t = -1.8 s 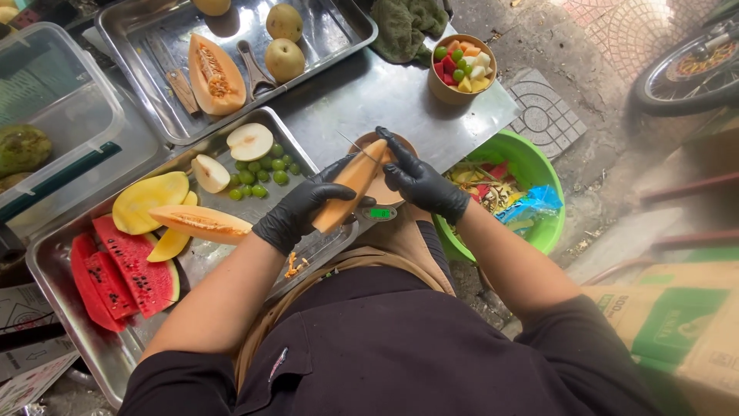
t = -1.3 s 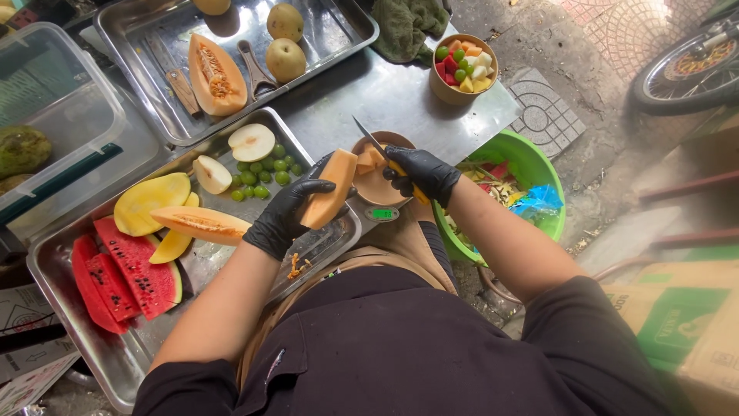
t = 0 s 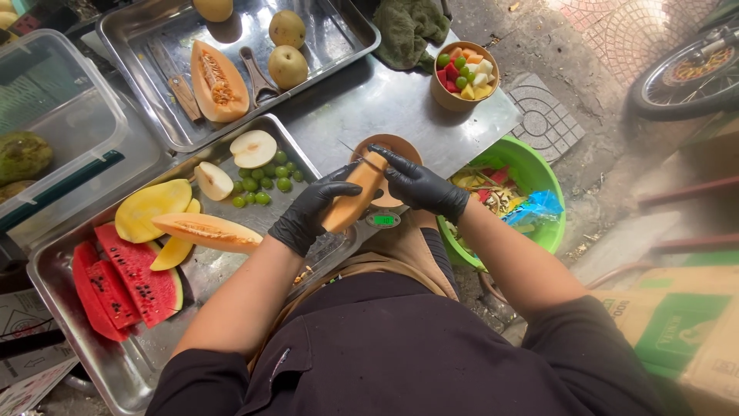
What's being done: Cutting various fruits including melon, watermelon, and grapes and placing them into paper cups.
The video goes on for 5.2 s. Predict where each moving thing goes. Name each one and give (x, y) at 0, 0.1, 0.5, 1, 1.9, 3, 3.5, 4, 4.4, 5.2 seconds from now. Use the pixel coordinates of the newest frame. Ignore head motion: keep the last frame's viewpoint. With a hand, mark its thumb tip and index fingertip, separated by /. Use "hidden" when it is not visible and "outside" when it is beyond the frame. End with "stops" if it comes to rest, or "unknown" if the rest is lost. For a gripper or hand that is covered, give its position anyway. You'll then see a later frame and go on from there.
peeled melon piece: (356, 192) (355, 188) (328, 190) (336, 187) (360, 181) (343, 190) (347, 191) (343, 188) (325, 167) (308, 178)
yellow-handled knife: (375, 165) (387, 171) (383, 140) (387, 145) (395, 155) (432, 153) (416, 158) (426, 156) (443, 143) (430, 159)
left hand: (358, 187)/(369, 170) (354, 185)/(367, 174) (327, 177)/(343, 160) (336, 174)/(346, 153) (362, 176)/(377, 156) (345, 178)/(357, 158) (352, 178)/(361, 162) (347, 177)/(354, 159) (320, 154)/(334, 150) (305, 169)/(311, 145)
right hand: (387, 175)/(373, 146) (389, 164)/(372, 160) (391, 143)/(382, 140) (397, 164)/(380, 142) (408, 147)/(389, 142) (431, 141)/(421, 156) (414, 145)/(405, 159) (421, 141)/(412, 159) (449, 136)/(435, 122) (419, 169)/(419, 159)

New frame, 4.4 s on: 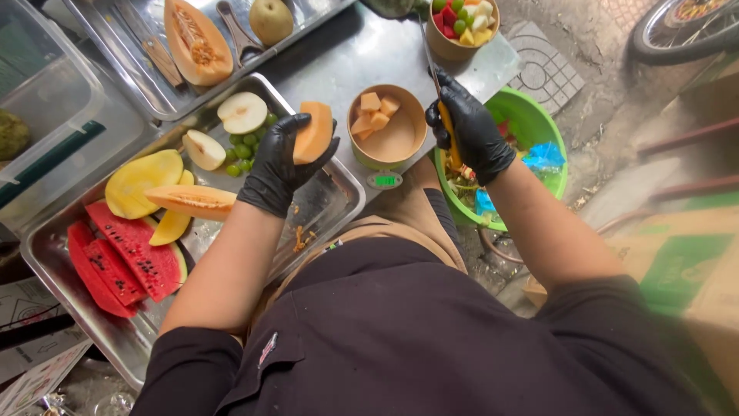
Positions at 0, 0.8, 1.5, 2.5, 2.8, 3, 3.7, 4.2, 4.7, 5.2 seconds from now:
peeled melon piece: (313, 133) (297, 145) (253, 180) (186, 322) (169, 324) (170, 324) (211, 243) (296, 174) (339, 149) (319, 153)
yellow-handled knife: (439, 98) (424, 118) (424, 96) hidden hidden hidden hidden (423, 171) (368, 147) (379, 144)
brown paper cup: (387, 125) (386, 125) (380, 44) (368, 50) stops
brown paper cup: hidden hidden hidden hidden hidden hidden (409, 35) (378, 134) (370, 137) (370, 137)
left hand: (307, 118)/(322, 113) (292, 135)/(296, 109) (243, 176)/(246, 143) (165, 325)/(161, 297) (153, 326)/(149, 302) (155, 325)/(148, 301) (187, 251)/(188, 214) (293, 174)/(296, 133) (341, 152)/(346, 118) (314, 145)/(328, 118)
right hand: (445, 89)/(428, 76) (413, 130)/(412, 119) (412, 58)/(408, 56) outside unknown

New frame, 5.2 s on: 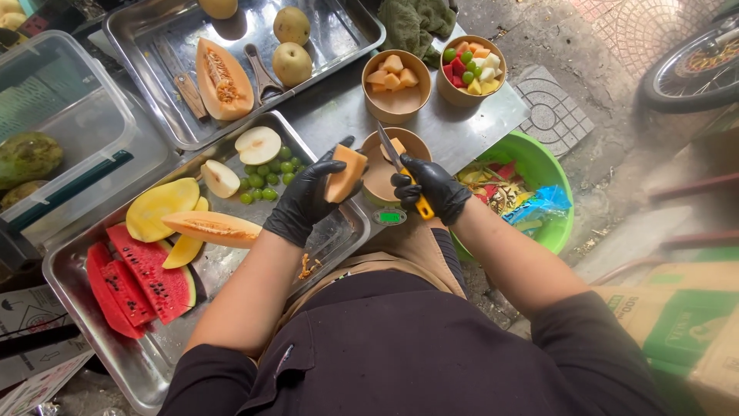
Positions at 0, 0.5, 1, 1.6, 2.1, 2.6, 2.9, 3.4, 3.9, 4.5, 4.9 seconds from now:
peeled melon piece: (345, 174) (355, 172) (353, 190) (358, 172) (357, 181) (357, 167) (366, 166) (344, 162) (350, 167) (341, 171) (343, 174)
yellow-handled knife: (402, 169) (387, 174) (405, 171) (389, 177) (402, 180) (396, 187) (375, 167) (396, 164) (409, 157) (391, 146) (389, 142)
left hand: (343, 167)/(355, 143) (356, 174)/(362, 148) (351, 182)/(369, 168) (356, 176)/(364, 148) (351, 179)/(366, 166) (351, 174)/(359, 149) (359, 175)/(368, 153) (340, 165)/(349, 145) (345, 169)/(354, 149) (338, 174)/(344, 153) (339, 179)/(345, 158)
right hand: (403, 155)/(395, 164) (393, 186)/(382, 156) (405, 155)/(395, 165) (392, 189)/(379, 158) (404, 161)/(407, 187) (394, 179)/(380, 154) (383, 176)/(375, 148) (398, 146)/(397, 171) (413, 145)/(397, 154) (388, 165)/(396, 153) (384, 169)/(396, 153)

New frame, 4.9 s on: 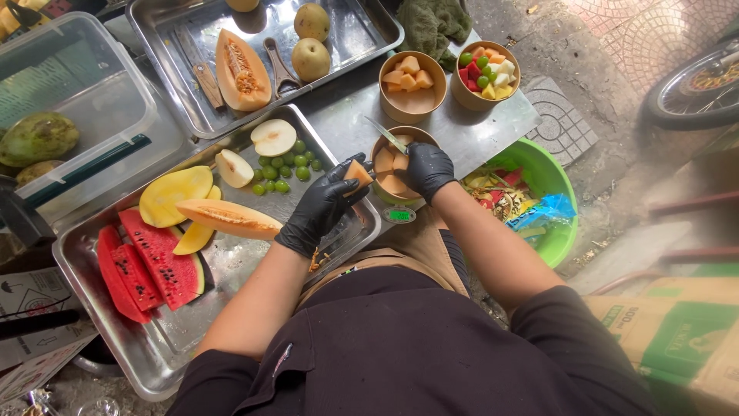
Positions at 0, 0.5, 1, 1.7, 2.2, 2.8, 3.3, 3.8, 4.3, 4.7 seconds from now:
peeled melon piece: (357, 176) (353, 179) (350, 178) (371, 183) (372, 183) (370, 179) (389, 189) (390, 174) stops
yellow-handled knife: (402, 147) (397, 143) (402, 159) (402, 159) (410, 152) (424, 146) (398, 147) (420, 130) (410, 145) (413, 140)
left hand: (353, 181)/(360, 161) (350, 183)/(357, 163) (347, 184)/(356, 161) (372, 188)/(379, 169) (373, 187)/(380, 170) (370, 185)/(378, 165) (384, 188)/(394, 179) (387, 171)/(391, 160) stops
right hand: (396, 173)/(409, 158) (387, 164)/(399, 144) (398, 195)/(407, 161) (406, 189)/(405, 156) (406, 180)/(418, 153) (411, 175)/(425, 144) (399, 158)/(404, 146) (407, 153)/(415, 138) (409, 173)/(413, 139) (408, 165)/(415, 127)

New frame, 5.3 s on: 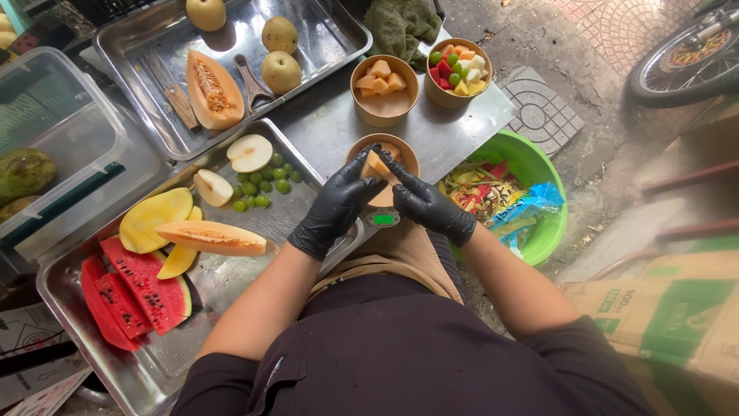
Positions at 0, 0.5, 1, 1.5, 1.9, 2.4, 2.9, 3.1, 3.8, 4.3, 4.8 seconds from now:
peeled melon piece: (375, 166) (371, 169) (349, 168) (363, 171) (373, 168) (393, 192) (425, 150) (420, 152) (410, 147) (425, 136) (394, 162)
yellow-handled knife: (393, 179) (400, 181) (400, 167) (400, 156) (407, 157) (419, 196) (448, 144) (440, 146) (420, 137) (445, 129) (399, 149)
left hand: (371, 178)/(377, 150) (364, 172)/(372, 156) (348, 170)/(351, 154) (360, 174)/(366, 162) (367, 167)/(376, 160) (388, 205)/(388, 174) (344, 182)/(344, 154) (340, 180)/(338, 151) (335, 178)/(332, 150) (344, 179)/(341, 156) (343, 184)/(340, 159)
right hand: (397, 193)/(386, 158) (400, 161)/(398, 185) (385, 142)/(378, 154) (398, 141)/(384, 150) (406, 144)/(391, 151) (396, 205)/(397, 181) (424, 160)/(432, 139) (419, 162)/(426, 138) (406, 159)/(414, 132) (423, 148)/(431, 128) (395, 171)/(400, 152)

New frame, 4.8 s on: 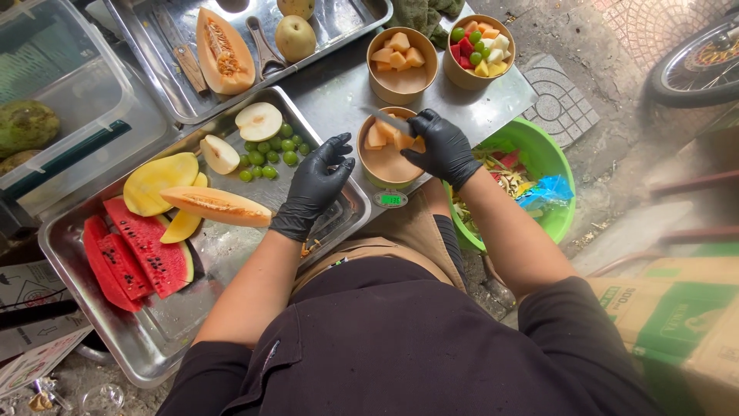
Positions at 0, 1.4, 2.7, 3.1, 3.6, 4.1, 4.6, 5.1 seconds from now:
yellow-handled knife: (410, 129) (407, 136) (404, 133) (468, 124) (341, 143) (194, 236) (239, 186) (296, 215)
left hand: (350, 162)/(348, 135) (355, 165)/(355, 154) (348, 165)/(349, 152) (345, 160)/(339, 132) (234, 188)/(237, 153) (97, 320)/(105, 266) (54, 323)/(39, 297) (170, 239)/(149, 224)
right hand: (404, 152)/(411, 133) (401, 149)/(413, 142) (402, 154)/(412, 135) (447, 136)/(462, 125) (335, 161)/(331, 130) (205, 257)/(179, 211) (231, 204)/(221, 156) (281, 235)/(275, 194)

